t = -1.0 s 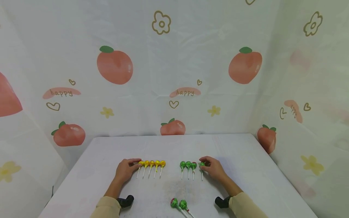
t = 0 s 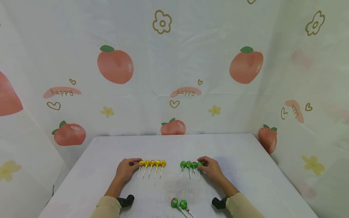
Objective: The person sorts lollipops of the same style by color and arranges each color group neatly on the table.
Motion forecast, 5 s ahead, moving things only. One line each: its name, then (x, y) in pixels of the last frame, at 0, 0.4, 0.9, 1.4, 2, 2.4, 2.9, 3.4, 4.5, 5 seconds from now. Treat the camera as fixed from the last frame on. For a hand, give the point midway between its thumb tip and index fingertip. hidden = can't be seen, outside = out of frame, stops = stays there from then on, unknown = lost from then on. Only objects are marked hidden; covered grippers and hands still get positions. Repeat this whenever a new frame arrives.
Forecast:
right hand: (196, 165) (196, 165) (196, 163) (196, 164) (191, 161) (186, 164) (186, 165) (186, 163) (181, 173) (172, 196)

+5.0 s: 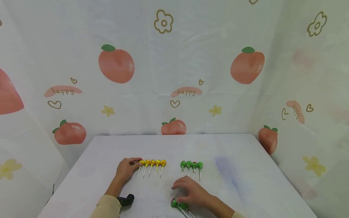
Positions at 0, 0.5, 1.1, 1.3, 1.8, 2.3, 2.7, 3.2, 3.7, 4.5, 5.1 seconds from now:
green lollipop: (184, 205) (184, 201) (190, 198) (194, 195) (206, 188) (212, 185) (215, 177) (215, 166) (211, 162) (207, 164) (206, 164)
right hand: (172, 196) (174, 204) (180, 202) (185, 200) (200, 194) (207, 190) (210, 183) (210, 170) (208, 164) (204, 165) (203, 166)

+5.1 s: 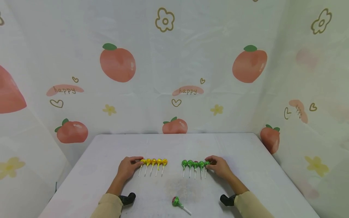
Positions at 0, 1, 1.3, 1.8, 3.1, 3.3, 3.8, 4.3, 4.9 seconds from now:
green lollipop with red patch: (176, 202) (176, 202) (176, 202) (176, 202) (176, 202) (176, 201) (177, 201) (178, 199) (186, 187)
right hand: (205, 165) (204, 162) (202, 158) (189, 161) (171, 200) (171, 202) (172, 204) (174, 203) (183, 190)

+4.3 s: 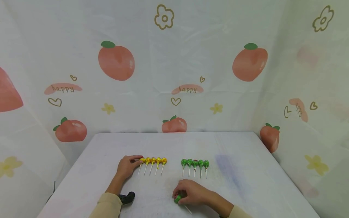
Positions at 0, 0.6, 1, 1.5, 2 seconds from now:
green lollipop with red patch: (178, 198) (186, 186) (198, 174) (209, 166) (213, 164)
right hand: (174, 202) (183, 189) (194, 177) (207, 168) (212, 165)

